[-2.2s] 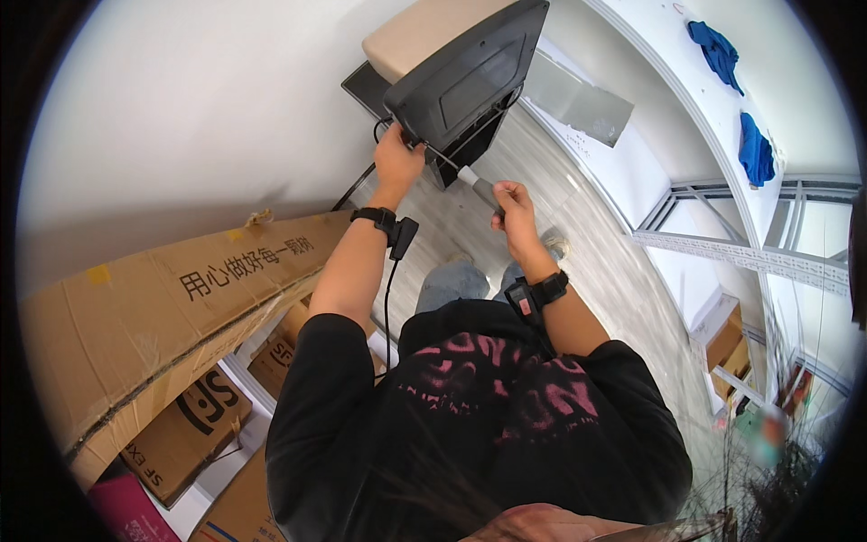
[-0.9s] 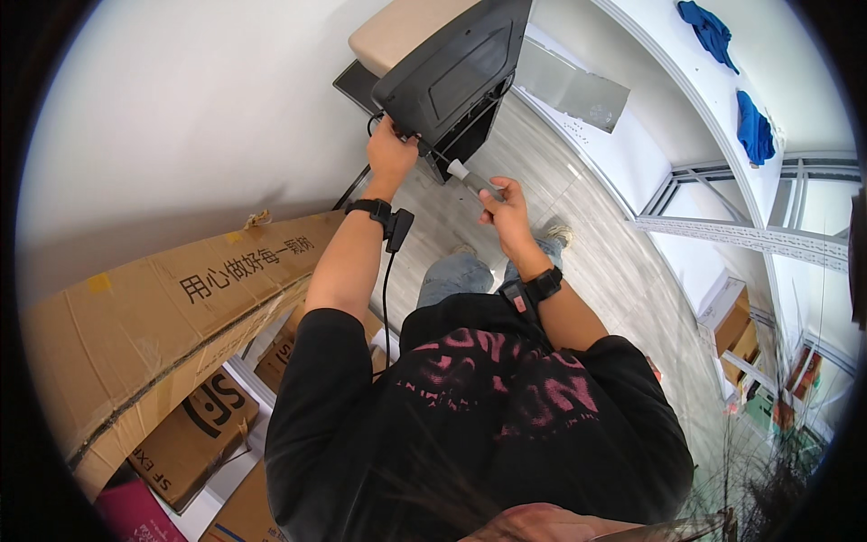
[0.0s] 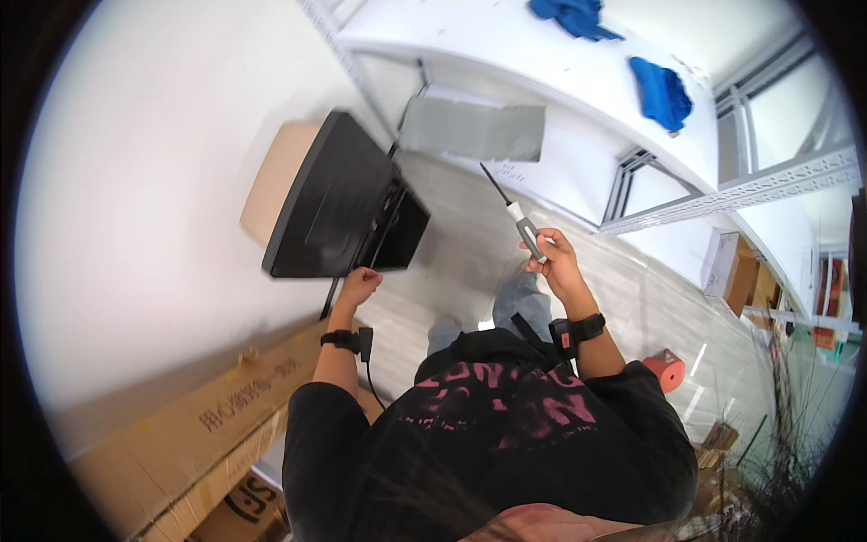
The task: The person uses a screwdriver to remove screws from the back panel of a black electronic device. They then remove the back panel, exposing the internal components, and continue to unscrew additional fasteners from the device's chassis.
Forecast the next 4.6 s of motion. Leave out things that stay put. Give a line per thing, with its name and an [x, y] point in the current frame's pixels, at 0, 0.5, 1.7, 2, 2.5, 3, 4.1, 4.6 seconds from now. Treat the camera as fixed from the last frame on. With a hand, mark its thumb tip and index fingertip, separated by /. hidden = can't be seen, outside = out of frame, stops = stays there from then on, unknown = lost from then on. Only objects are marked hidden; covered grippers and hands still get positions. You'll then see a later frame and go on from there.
gray and white screwdriver: [520, 220] [611, 157] [573, 119] [557, 127] [478, 146] [431, 171] [421, 163] [421, 161]
left hand: [382, 274]/[376, 274] [525, 104]/[520, 100] [498, 91]/[505, 92] [479, 112]/[485, 111] [410, 159]/[416, 160] [376, 162]/[381, 159] [382, 156]/[388, 151] [385, 154]/[392, 150]
right hand: [542, 236]/[537, 235] [630, 178]/[623, 175] [599, 121]/[587, 118] [586, 126]/[573, 124] [511, 150]/[501, 138] [453, 181]/[451, 169] [444, 172]/[450, 158] [441, 168]/[452, 156]

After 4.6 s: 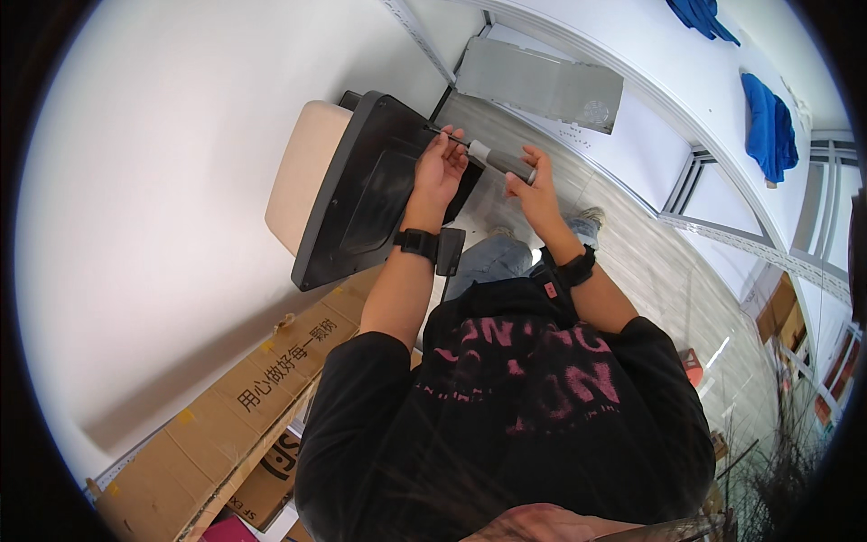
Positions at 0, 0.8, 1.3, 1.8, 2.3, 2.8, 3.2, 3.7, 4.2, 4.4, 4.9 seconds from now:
gray and white screwdriver: [485, 153] [482, 155] [482, 148] [482, 151] [483, 153] [491, 153] [511, 159] [575, 146] [537, 214] [516, 250] [496, 197]
left hand: [440, 134]/[449, 129] [414, 123]/[409, 114] [416, 121]/[408, 122] [420, 120]/[412, 122] [422, 119]/[414, 120] [422, 122]/[414, 118] [420, 124]/[411, 121] [514, 120]/[504, 114] [491, 210]/[498, 210] [485, 258]/[490, 256] [465, 199]/[473, 199]
right hand: [509, 168]/[523, 149] [504, 174]/[512, 156] [510, 157]/[519, 142] [507, 162]/[527, 141] [508, 164]/[523, 148] [525, 155]/[523, 157] [549, 164]/[543, 168] [613, 160]/[605, 159] [560, 215]/[552, 210] [535, 240]/[527, 236] [509, 202]/[505, 198]

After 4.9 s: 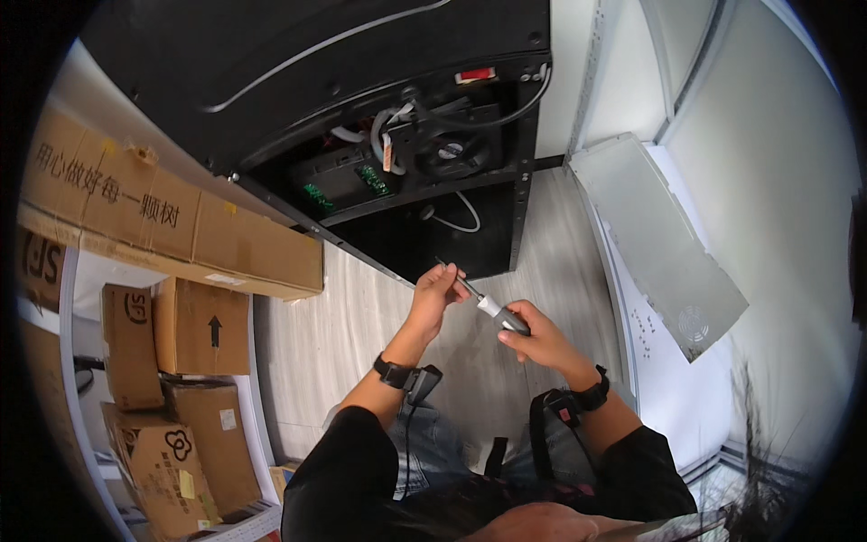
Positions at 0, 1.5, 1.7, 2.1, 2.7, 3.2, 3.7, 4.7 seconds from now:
gray and white screwdriver: [492, 308] [670, 391] [667, 380] [671, 383] [668, 362] [617, 323] [621, 324] [636, 307]
small metal screw: hidden hidden hidden hidden [656, 352] [624, 326] [629, 332] hidden
left hand: [449, 267]/[460, 278] [628, 341]/[632, 331] [639, 336]/[640, 327] [645, 334]/[641, 329] [653, 339]/[653, 345] [618, 323]/[620, 328] [626, 328]/[628, 331] [646, 309]/[645, 303]
right hand: [502, 333]/[503, 322] [665, 387]/[665, 384] [662, 374]/[659, 375] [669, 376]/[662, 379] [663, 357]/[664, 352] [625, 332]/[629, 321] [630, 337]/[632, 332] [669, 337]/[661, 340]

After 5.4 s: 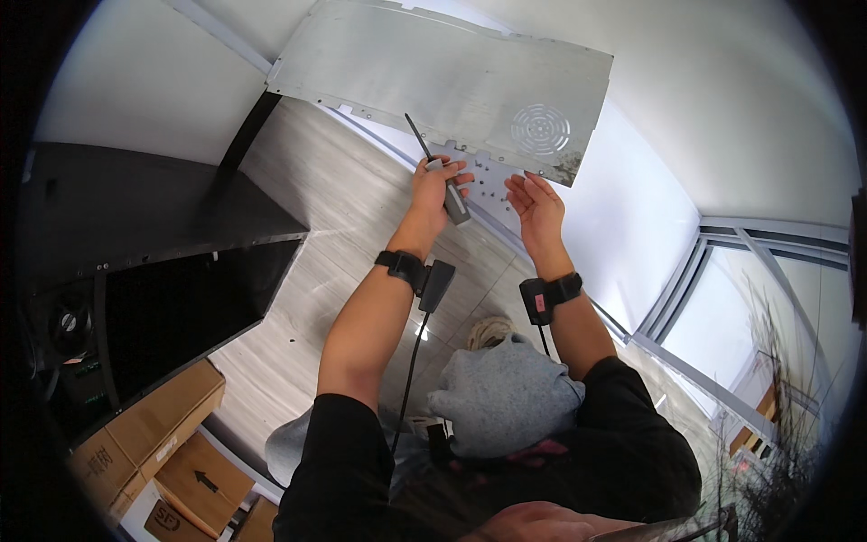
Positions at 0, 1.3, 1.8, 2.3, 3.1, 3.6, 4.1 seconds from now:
gray and white screwdriver: [438, 172] [327, 219] [318, 232] [326, 295] [181, 357] [186, 424] [176, 410]
vented gray metal panel: [444, 81] [412, 60] [450, 56] [422, 48] [287, 155] [249, 289] [227, 284]
left hand: [454, 166]/[447, 158] [338, 211]/[332, 206] [325, 213]/[322, 205] [343, 291]/[336, 286] [182, 346]/[167, 319] [177, 412]/[183, 403] [164, 395]/[171, 392]
right hand: [530, 179]/[525, 173] [563, 49]/[551, 63] outside unknown

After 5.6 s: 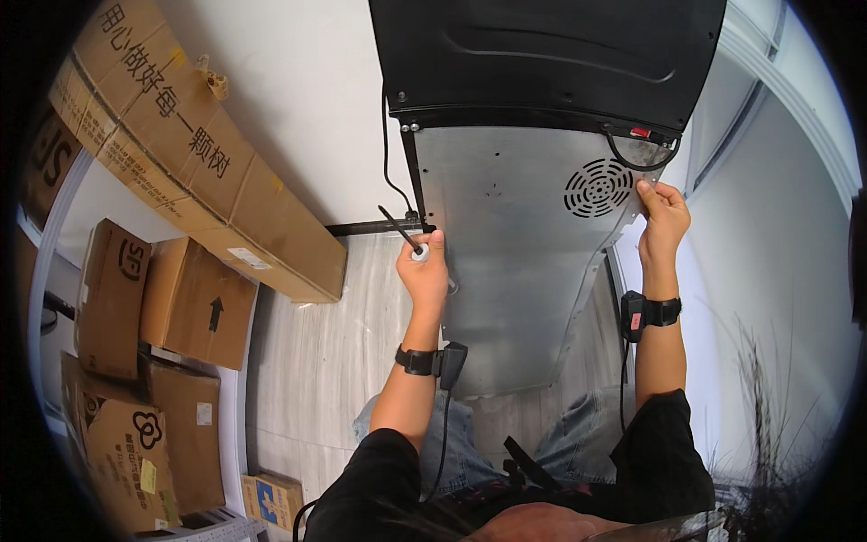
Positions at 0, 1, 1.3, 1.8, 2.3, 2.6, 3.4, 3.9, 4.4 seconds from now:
gray and white screwdriver: [419, 251] [421, 253] [420, 278] [416, 287] stops
left hand: [438, 230]/[435, 242] [449, 231]/[425, 247] [425, 240]/[424, 256] [430, 265]/[415, 264] [432, 266]/[433, 283] [431, 265]/[429, 277] [427, 261]/[432, 269] stops

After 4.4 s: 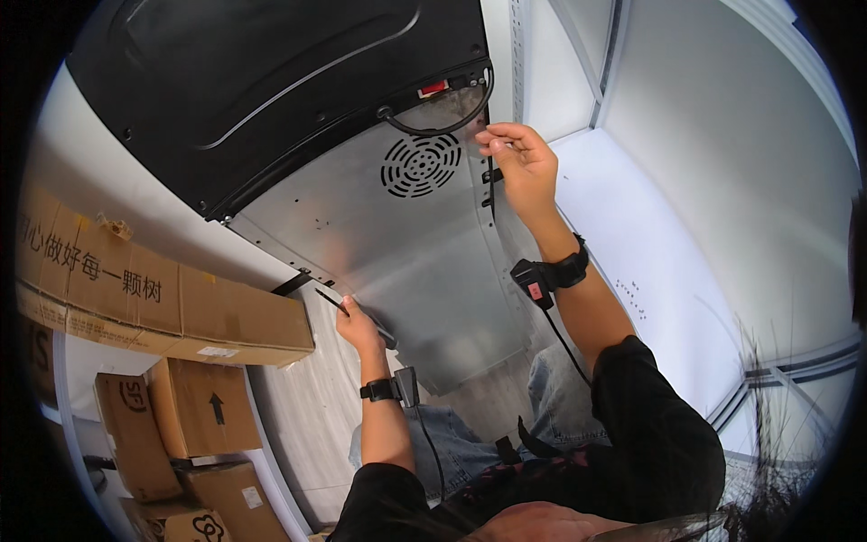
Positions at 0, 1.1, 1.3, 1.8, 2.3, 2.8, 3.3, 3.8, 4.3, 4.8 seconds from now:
small metal screw: [507, 145] [495, 135] [495, 128] [479, 124] [480, 126] [479, 121] [484, 115] [485, 125] [481, 122] hidden
right hand: [493, 141]/[487, 128] [495, 135]/[488, 125] [496, 132]/[488, 124] [483, 129]/[482, 119] [483, 126]/[487, 124] [481, 127]/[490, 130] [478, 118]/[493, 126] [490, 128]/[494, 125] [489, 124]/[491, 123] [485, 122]/[495, 128]

